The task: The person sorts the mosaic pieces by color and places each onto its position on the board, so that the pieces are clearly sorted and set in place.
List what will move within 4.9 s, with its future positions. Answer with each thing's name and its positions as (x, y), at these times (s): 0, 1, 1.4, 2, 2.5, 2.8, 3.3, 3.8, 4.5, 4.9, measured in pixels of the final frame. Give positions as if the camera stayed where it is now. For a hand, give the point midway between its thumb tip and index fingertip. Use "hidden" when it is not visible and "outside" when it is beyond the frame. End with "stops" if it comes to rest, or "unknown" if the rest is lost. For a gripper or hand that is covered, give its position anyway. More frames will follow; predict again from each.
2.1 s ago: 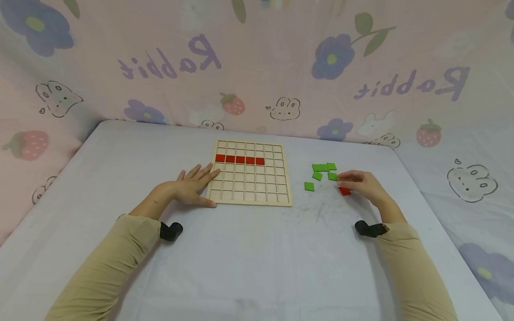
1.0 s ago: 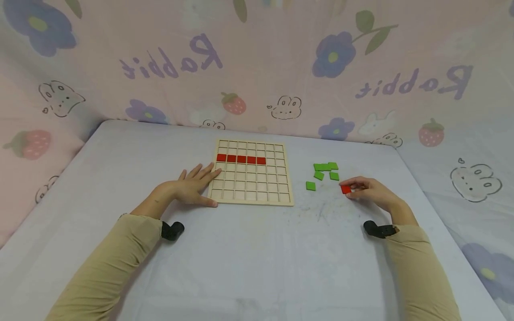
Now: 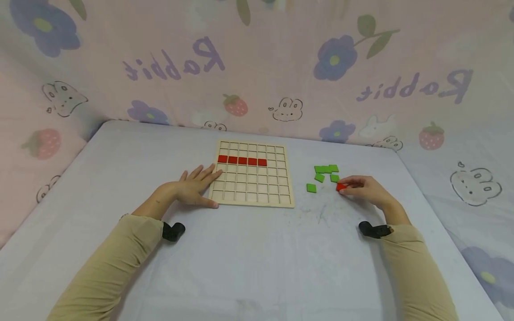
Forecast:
red square mosaic tile: (341, 186) (325, 178) (317, 175) (306, 171) (298, 169) (293, 167) (286, 164) (280, 163) (275, 163) (273, 163)
right hand: (343, 188) (327, 178) (318, 176) (307, 172) (300, 170) (294, 168) (286, 165) (280, 164) stops

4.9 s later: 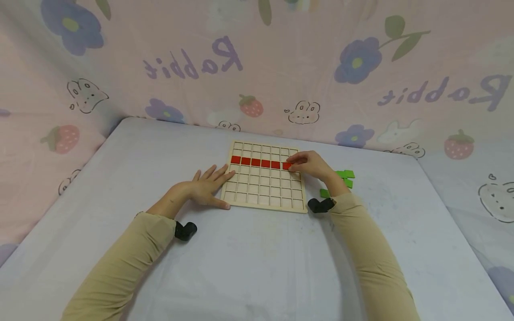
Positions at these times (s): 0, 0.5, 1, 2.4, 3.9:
right hand: (290, 165) (289, 165) (296, 164) (319, 180) (328, 193)

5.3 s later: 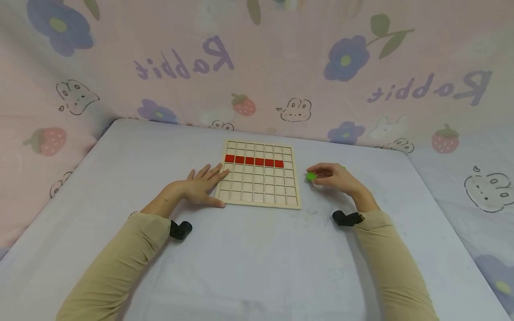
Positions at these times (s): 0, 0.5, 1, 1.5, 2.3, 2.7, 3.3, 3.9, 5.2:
green square mosaic tile: (312, 177) (301, 173) (294, 169) (286, 166) (270, 163) (262, 163) (249, 163) (240, 163) (229, 166)
right hand: (313, 177) (302, 172) (295, 169) (287, 166) (271, 163) (262, 163) (249, 163) (240, 164) (233, 167)

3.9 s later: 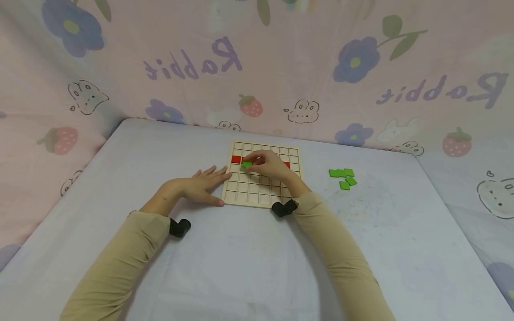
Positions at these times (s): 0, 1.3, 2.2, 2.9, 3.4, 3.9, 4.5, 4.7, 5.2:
green square mosaic tile: (247, 164) (236, 167) stops
right hand: (246, 165) (239, 168) (243, 164) (254, 163) (264, 163) (277, 163) (292, 162) (297, 162) (307, 164)

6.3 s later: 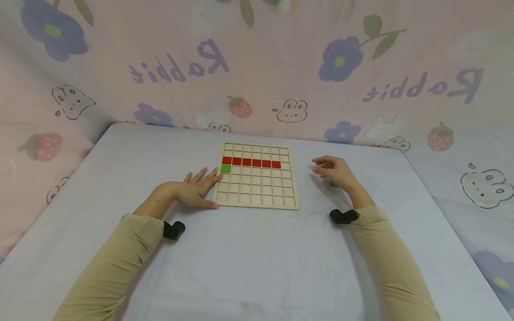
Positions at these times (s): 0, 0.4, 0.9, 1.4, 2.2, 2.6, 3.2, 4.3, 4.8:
green square mosaic tile: (324, 170) (324, 170) (323, 171) (322, 171) (317, 170) (310, 168) (301, 165) (276, 161) (268, 164)
right hand: (316, 165) (322, 167) (325, 170) (325, 171) (320, 170) (314, 168) (304, 165) (278, 161) (270, 163)

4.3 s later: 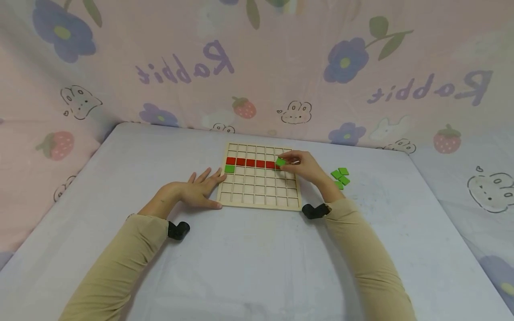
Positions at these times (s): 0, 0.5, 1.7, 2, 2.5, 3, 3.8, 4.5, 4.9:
green square mosaic tile: (280, 162) (272, 164) (251, 167) (248, 168) (243, 170) stops
right hand: (282, 162) (274, 164) (251, 168) (248, 169) (244, 169) (245, 170) (247, 169) (261, 168) (269, 167)

